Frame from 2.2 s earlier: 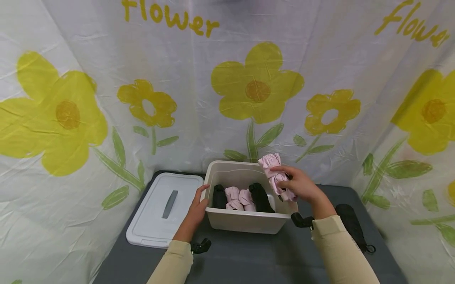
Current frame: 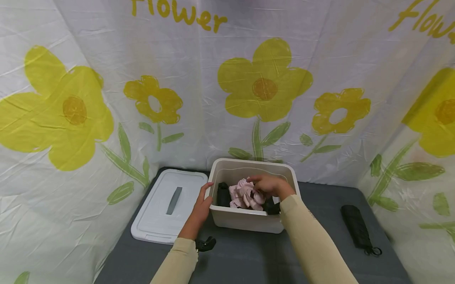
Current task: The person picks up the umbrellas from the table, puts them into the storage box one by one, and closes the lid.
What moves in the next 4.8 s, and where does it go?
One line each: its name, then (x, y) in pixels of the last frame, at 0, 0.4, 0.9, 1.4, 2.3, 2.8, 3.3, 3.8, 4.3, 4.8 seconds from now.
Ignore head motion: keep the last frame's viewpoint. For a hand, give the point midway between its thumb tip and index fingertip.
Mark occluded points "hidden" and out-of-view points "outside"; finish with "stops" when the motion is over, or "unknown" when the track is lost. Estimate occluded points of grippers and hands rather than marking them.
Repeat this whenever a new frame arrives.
right hand: (245, 184) (250, 183) (260, 183) (271, 184) (299, 185) (312, 191) (326, 199) (334, 208) (341, 218) (343, 224)

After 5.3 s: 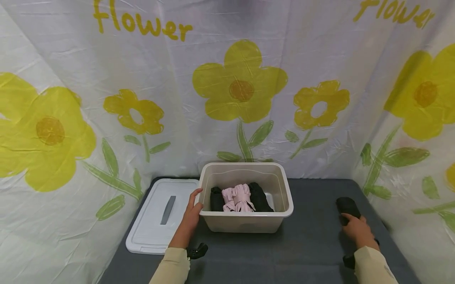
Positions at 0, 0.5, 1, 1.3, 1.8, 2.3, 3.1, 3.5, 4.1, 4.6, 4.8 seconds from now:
black folded umbrella: (351, 216) (352, 217) (351, 220) (349, 221) (332, 216) (322, 205) (307, 191) (306, 190) (293, 183) (282, 180) (280, 180)
right hand: (338, 220) (339, 223) (340, 223) (341, 218) (328, 213) (320, 199) (306, 188) (305, 187) (292, 181) (281, 180) (280, 179)

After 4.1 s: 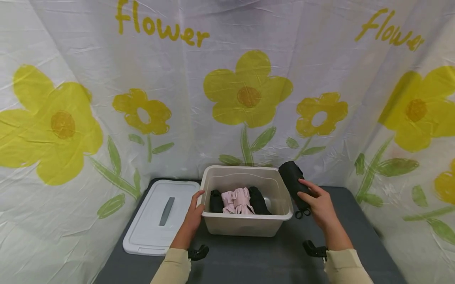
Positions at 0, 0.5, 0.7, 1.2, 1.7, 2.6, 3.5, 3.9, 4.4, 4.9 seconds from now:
black folded umbrella: (296, 185) (286, 183) (283, 183) (272, 179) (255, 182) (240, 189) (227, 200) stops
left hand: (200, 198) (200, 197) (201, 197) (201, 197) (200, 197) (200, 197) (200, 197) (201, 197) (201, 196) (190, 193)
right hand: (293, 185) (283, 183) (281, 183) (269, 179) (252, 181) (236, 187) (238, 189) (240, 192) (247, 196) (257, 202)

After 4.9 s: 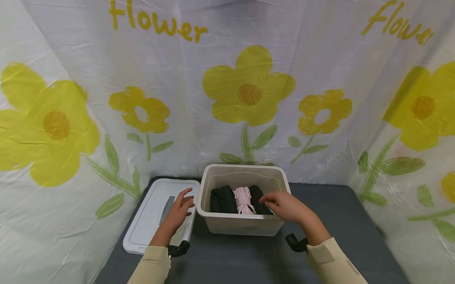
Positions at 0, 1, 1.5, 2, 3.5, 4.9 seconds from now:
white box lid with gray handle: (165, 213) (165, 213) (165, 213) (165, 212) (153, 208) (153, 196)
left hand: (189, 193) (167, 201) (163, 205) (163, 208) (151, 203) (148, 196)
right hand: (258, 202) (269, 218) stops

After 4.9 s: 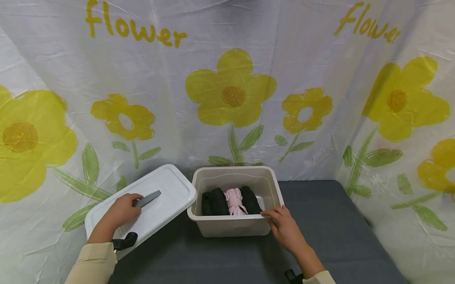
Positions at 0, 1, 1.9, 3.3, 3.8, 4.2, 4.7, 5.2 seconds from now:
white box lid with gray handle: (142, 204) (162, 198) (173, 194) (187, 192) (193, 191) (199, 191) (204, 191) (209, 190)
left hand: (138, 204) (158, 197) (169, 193) (183, 190) (189, 189) (194, 189) (198, 189) (203, 188)

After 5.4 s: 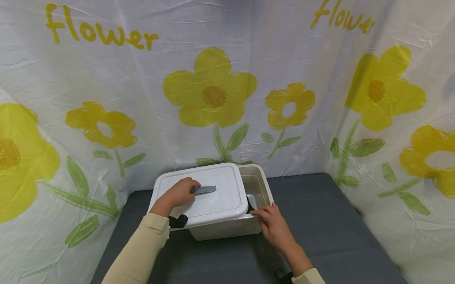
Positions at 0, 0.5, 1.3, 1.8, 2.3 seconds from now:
white box lid with gray handle: (199, 192) (203, 192) (211, 191) (218, 190) (223, 189)
left hand: (193, 191) (197, 190) (205, 189) (211, 188) (217, 187)
right hand: (250, 215) (252, 216) (257, 208) stops

